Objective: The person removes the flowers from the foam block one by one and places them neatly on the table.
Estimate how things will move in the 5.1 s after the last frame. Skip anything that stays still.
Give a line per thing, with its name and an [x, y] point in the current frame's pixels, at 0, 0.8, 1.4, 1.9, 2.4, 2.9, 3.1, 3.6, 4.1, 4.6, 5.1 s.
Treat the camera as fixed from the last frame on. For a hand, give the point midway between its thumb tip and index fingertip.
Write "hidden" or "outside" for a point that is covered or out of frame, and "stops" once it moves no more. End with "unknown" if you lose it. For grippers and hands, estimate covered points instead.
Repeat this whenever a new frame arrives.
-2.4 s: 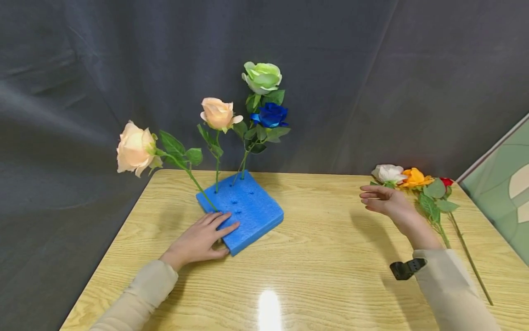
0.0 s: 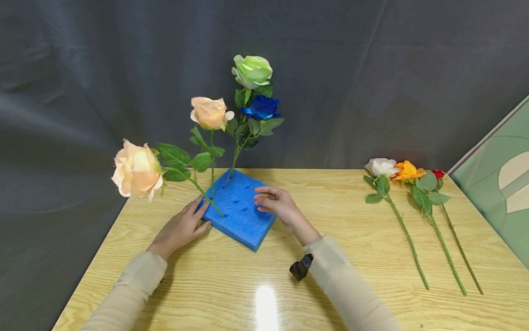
large peach rose: [169, 169] [184, 176] [209, 180] [218, 174] [256, 161] [259, 160] [260, 160] [275, 148] [316, 132] [345, 140] [354, 163]
left hand: [216, 212] [220, 216] [228, 215] [226, 218] stops
right hand: [262, 195] [251, 201] [242, 207] [242, 205] [254, 196] [256, 192] [257, 191] [265, 180] [301, 166] [334, 172] [358, 187]

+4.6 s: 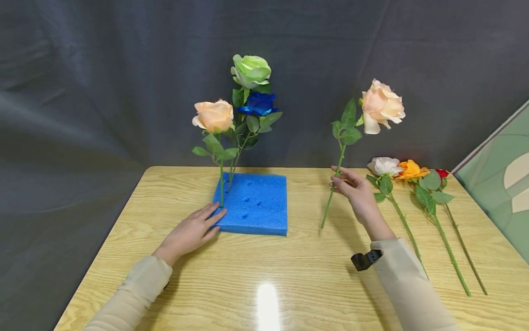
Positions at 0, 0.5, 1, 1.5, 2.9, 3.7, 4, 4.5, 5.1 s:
blue foam block: [250, 203] [250, 203] [250, 203] [250, 203] [250, 203] [250, 203] [250, 203] [256, 200] [261, 198]
large peach rose: [346, 140] [356, 163] [366, 178] [364, 191] [361, 203] stops
smaller peach rose: [217, 145] [217, 145] [217, 145] [217, 145] [217, 145] [217, 145] [217, 145] [222, 145] [231, 148]
right hand: [336, 172] [360, 187] [372, 200] [375, 209] [373, 204] [345, 190] [333, 194] [314, 195] [303, 194]

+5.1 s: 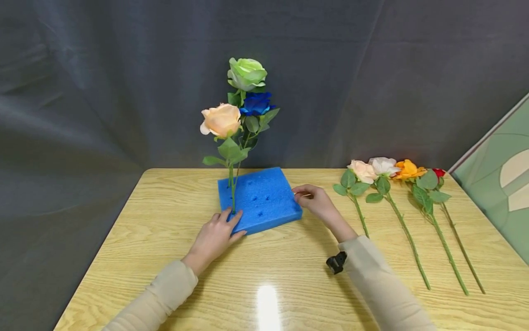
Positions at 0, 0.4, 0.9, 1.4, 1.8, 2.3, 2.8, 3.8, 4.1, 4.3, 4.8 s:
smaller peach rose: [228, 150] [229, 150] [229, 150] [234, 151] [236, 151] [236, 151] [236, 152] [258, 162] [263, 165] [266, 169] [273, 167]
light green rose: [238, 103] [238, 103] [237, 104] [238, 101] [239, 105] [239, 105] [239, 105] [239, 105] [239, 105] [239, 105] [232, 123]
left hand: [250, 222] [240, 227] [236, 224] [242, 224] [243, 222] [238, 218] [236, 215] unknown
right hand: [300, 195] [295, 194] [278, 193] [264, 195] [258, 197] [250, 199] [246, 199] [250, 200] [252, 200] [253, 200] [257, 204]

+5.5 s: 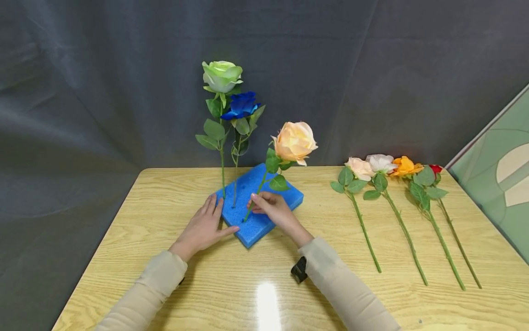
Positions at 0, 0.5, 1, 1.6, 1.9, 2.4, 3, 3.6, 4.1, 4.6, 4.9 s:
smaller peach rose: [271, 165] [271, 163] [271, 163] [298, 155] [308, 150] [312, 157] [322, 165] [329, 173] [332, 176] [337, 182] [339, 185]
right hand: [256, 201] [261, 191] [261, 188] [282, 174] [296, 170] [310, 175] [323, 181] [333, 188] [337, 191] [343, 195] [345, 197]

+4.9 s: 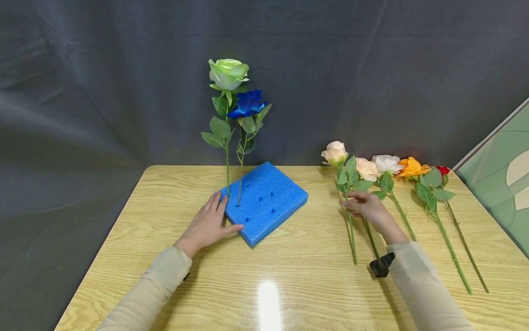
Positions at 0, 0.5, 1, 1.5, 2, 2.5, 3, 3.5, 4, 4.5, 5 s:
smaller peach rose: [344, 185] [349, 190] [349, 195] stops
light green rose: [226, 124] [226, 124] [226, 124] [226, 124] [226, 124] [224, 125] [219, 127] [215, 128] stops
right hand: [350, 198] [354, 200] [356, 205] [355, 208] [354, 197] [326, 189] [298, 192] [283, 192] [270, 193] [257, 194] [251, 194]

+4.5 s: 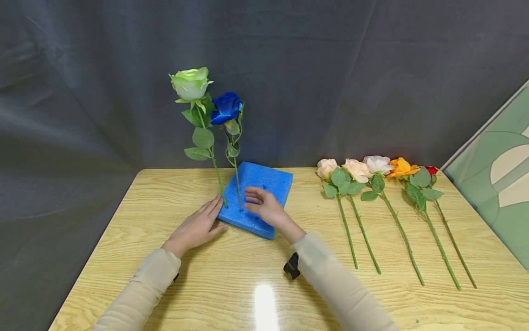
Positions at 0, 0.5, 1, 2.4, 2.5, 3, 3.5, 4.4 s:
blue foam block: [255, 199] [255, 199] [255, 199] [248, 207] stops
blue rose: [232, 136] [233, 137] [248, 140] [262, 154] [263, 153] [259, 152] stops
light green rose: [205, 132] [205, 132] [205, 132] [198, 134] [197, 134] [191, 137] stops

